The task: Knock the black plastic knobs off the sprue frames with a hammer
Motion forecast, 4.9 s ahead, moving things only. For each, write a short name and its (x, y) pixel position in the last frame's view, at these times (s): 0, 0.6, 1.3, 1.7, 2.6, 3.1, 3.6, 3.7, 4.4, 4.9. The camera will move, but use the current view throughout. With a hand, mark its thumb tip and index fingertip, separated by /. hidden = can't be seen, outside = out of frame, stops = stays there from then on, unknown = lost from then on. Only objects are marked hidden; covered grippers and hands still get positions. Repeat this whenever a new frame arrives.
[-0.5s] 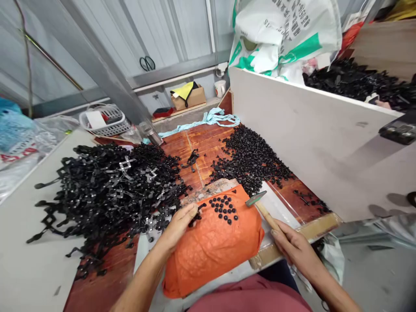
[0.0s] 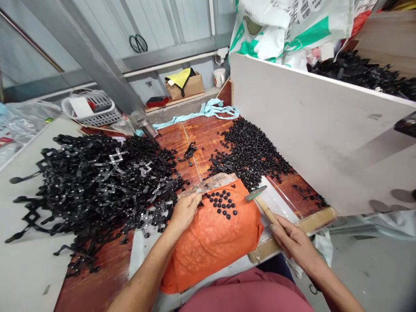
wooden-handled hammer: (269, 215) (268, 214) (231, 200) (230, 200) (260, 212) (259, 214) (253, 211) (245, 208) (236, 205) (226, 200)
black plastic sprue frame: (199, 203) (201, 203) (203, 201) (204, 201) (205, 206) (206, 205) (207, 206) (206, 205) (206, 205) (211, 217)
left hand: (200, 195)/(197, 208) (203, 197)/(199, 208) (203, 197)/(203, 207) (203, 197)/(203, 207) (210, 199)/(205, 197) (210, 200)/(205, 196) (211, 200)/(205, 197) (211, 200)/(205, 197) (210, 198)/(204, 198) (214, 208)/(209, 207)
right hand: (271, 225)/(264, 213) (269, 222)/(262, 211) (237, 207)/(226, 191) (234, 207)/(224, 193) (266, 223)/(258, 208) (265, 223)/(257, 208) (259, 220)/(251, 203) (252, 216)/(243, 200) (239, 213)/(230, 196) (227, 212)/(225, 211)

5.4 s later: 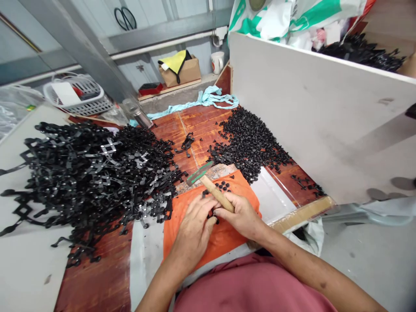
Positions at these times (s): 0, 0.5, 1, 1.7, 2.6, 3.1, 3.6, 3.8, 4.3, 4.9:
wooden-handled hammer: (218, 194) (253, 195) (255, 199) (236, 193) (247, 184) (258, 197) (259, 190) (231, 180) (227, 183) (216, 191)
black plastic sprue frame: (212, 213) (202, 194) (204, 193) (206, 193) (205, 187) (204, 184) (204, 180) (217, 197) (208, 208) (214, 225)
left hand: (212, 217)/(218, 204) (200, 191)/(199, 201) (202, 188)/(201, 198) (203, 188)/(202, 197) unknown
right hand: (215, 210)/(215, 210) (249, 206)/(246, 203) (253, 210)/(249, 206) (241, 202)/(231, 185) (252, 193)/(246, 177) (262, 203)/(256, 191) (258, 199)/(252, 195) (230, 194)/(230, 195) (220, 199)/(221, 196) (213, 210)/(216, 210)

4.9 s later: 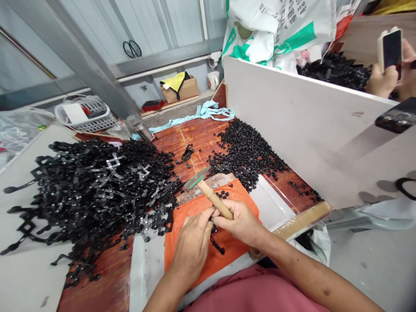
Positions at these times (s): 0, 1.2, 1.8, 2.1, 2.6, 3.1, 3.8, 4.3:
wooden-handled hammer: (215, 200) (256, 205) (235, 197) (235, 195) (234, 196) (256, 208) stops
black plastic sprue frame: (214, 234) (207, 199) (207, 201) (207, 200) (205, 198) (201, 207) stops
left hand: (210, 224)/(217, 214) (205, 190)/(203, 196) (203, 190)/(202, 192) (202, 190)/(202, 192) (201, 188)/(203, 188) (204, 207)/(206, 202) stops
right hand: (213, 220)/(215, 219) (258, 211)/(251, 211) (239, 205)/(230, 190) (239, 203)/(229, 187) (239, 202)/(230, 187) (261, 216)/(253, 201) stops

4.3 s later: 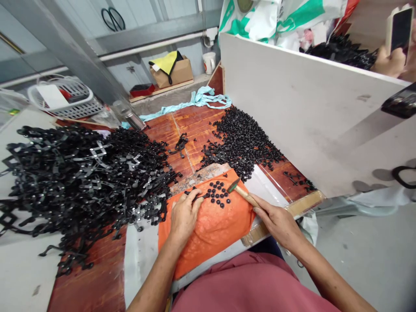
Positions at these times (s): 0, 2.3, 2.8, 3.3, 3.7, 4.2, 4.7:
wooden-handled hammer: (250, 200) (259, 201) (258, 201) (258, 201) (256, 201) (238, 193) (248, 195)
black plastic sprue frame: hidden hidden hidden (220, 141) (208, 156) (227, 211) (206, 202)
right hand: (256, 207)/(249, 193) (266, 209)/(256, 194) (264, 209)/(255, 196) (263, 209)/(255, 198) (263, 209)/(254, 198) (238, 209)/(231, 199) unknown

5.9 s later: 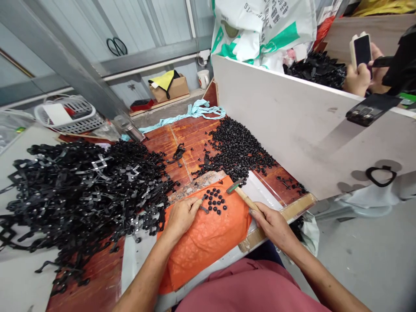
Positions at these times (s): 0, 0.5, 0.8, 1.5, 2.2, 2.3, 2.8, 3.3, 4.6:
wooden-handled hammer: (251, 204) (236, 199) (238, 197) (230, 196) (242, 191) (247, 196) (254, 206) (253, 207) (218, 197)
left hand: (201, 200)/(198, 212) (199, 199)/(196, 212) (200, 199)/(194, 213) (200, 200)/(195, 213) (192, 204)/(196, 194) (194, 207)/(200, 203) (195, 199)/(196, 206) (198, 198)/(200, 204) (203, 203)/(207, 206)
right hand: (251, 211)/(250, 215) (241, 205)/(231, 192) (242, 203)/(232, 190) (235, 204)/(224, 188) (247, 200)/(240, 185) (253, 205)/(246, 191) (260, 214)/(253, 200) (260, 214)/(253, 200) (221, 209)/(216, 202)

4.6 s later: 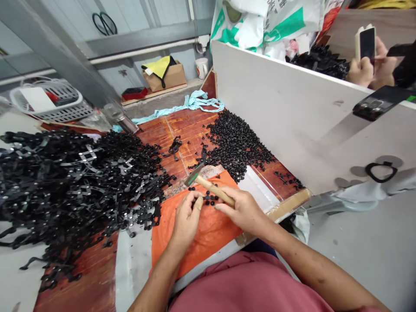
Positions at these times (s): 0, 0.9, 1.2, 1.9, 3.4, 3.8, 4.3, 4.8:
wooden-handled hammer: (216, 192) (258, 196) (257, 197) (231, 203) (249, 203) (249, 203) (250, 203) (236, 206)
black plastic sprue frame: (199, 198) (199, 206) stops
left hand: (201, 197)/(204, 201) (198, 199)/(196, 210) (201, 199)/(199, 208) (201, 200)/(202, 205) (205, 203)/(205, 201) (206, 203)/(206, 201) (204, 202)/(205, 202) (205, 201)/(201, 200)
right hand: (219, 204)/(215, 197) (258, 205)/(255, 206) (256, 206)/(252, 204) (237, 209)/(227, 194) (255, 210)/(248, 196) (255, 211)/(248, 196) (255, 211)/(247, 197) (244, 214)/(234, 198)

